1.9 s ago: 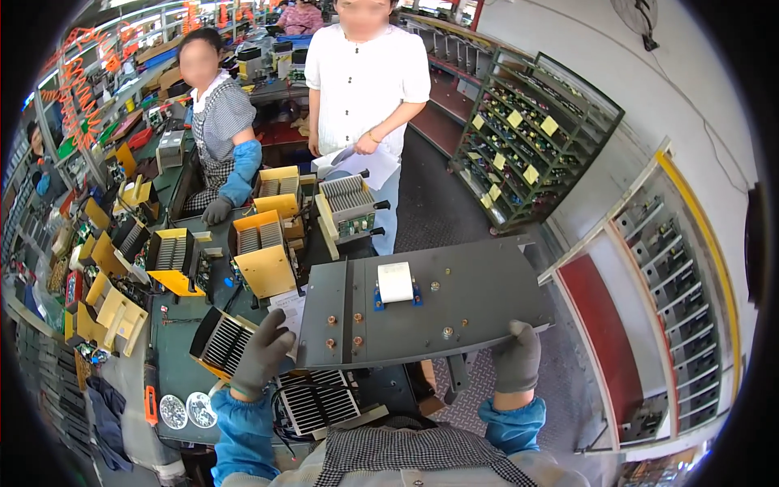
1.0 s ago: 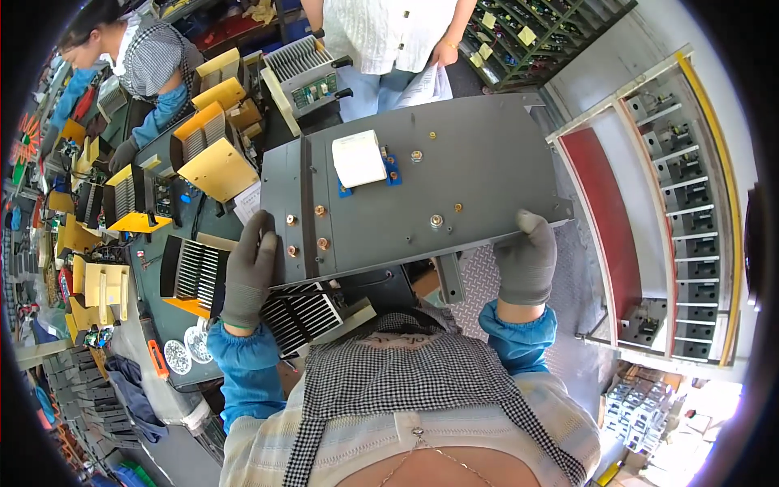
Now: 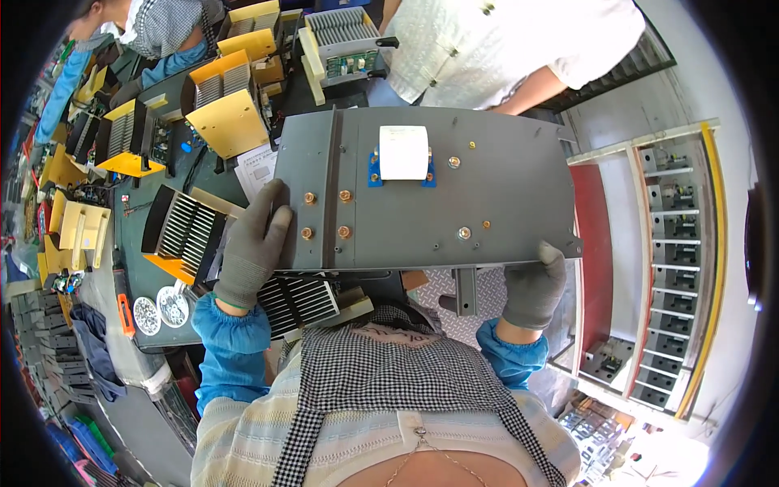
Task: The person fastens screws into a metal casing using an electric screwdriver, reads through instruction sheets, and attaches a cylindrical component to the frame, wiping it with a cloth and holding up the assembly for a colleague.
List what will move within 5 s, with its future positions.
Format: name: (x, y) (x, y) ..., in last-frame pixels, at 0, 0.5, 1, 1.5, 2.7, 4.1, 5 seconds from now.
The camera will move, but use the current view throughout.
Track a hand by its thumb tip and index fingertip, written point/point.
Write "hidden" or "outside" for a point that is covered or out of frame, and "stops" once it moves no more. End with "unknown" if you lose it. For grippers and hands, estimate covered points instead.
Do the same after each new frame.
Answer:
dark gray metal casing with white cylinder: (426, 191) (428, 187) (456, 187) (474, 198) (447, 201) (450, 202) (453, 198)
left hand: (282, 209)/(276, 185) (307, 178)/(305, 142) (185, 173)/(191, 147) (270, 246)/(278, 216) (304, 241)/(304, 213) (309, 238)/(310, 210) (343, 238)/(344, 203)

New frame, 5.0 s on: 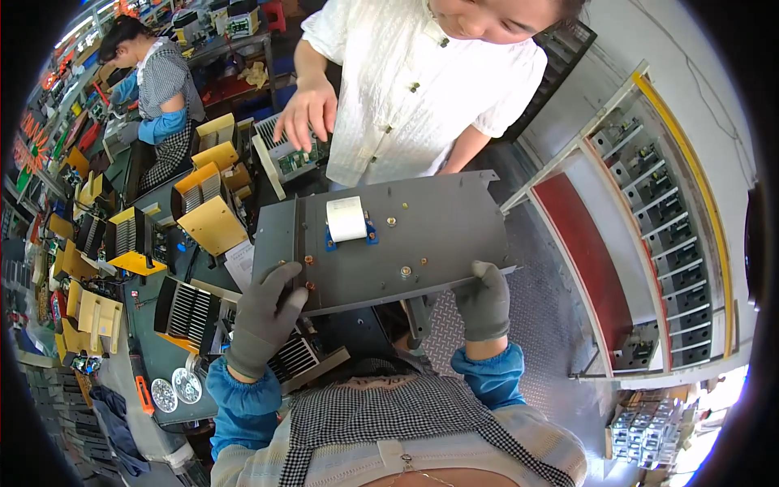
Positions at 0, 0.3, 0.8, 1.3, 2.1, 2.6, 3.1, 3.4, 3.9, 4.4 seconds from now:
dark gray metal casing with white cylinder: (380, 243) (380, 242) (378, 244) (376, 247) (377, 246) (376, 247) (376, 247) (369, 248) (365, 249) (362, 250)
left hand: (300, 293)/(295, 267) (300, 294)/(296, 269) (303, 300)/(297, 275) (304, 300)/(297, 273) (319, 321)/(310, 281) (313, 323)/(310, 279) (310, 316)/(313, 277) (314, 314)/(317, 277) (323, 321)/(323, 282) (320, 321)/(321, 283)

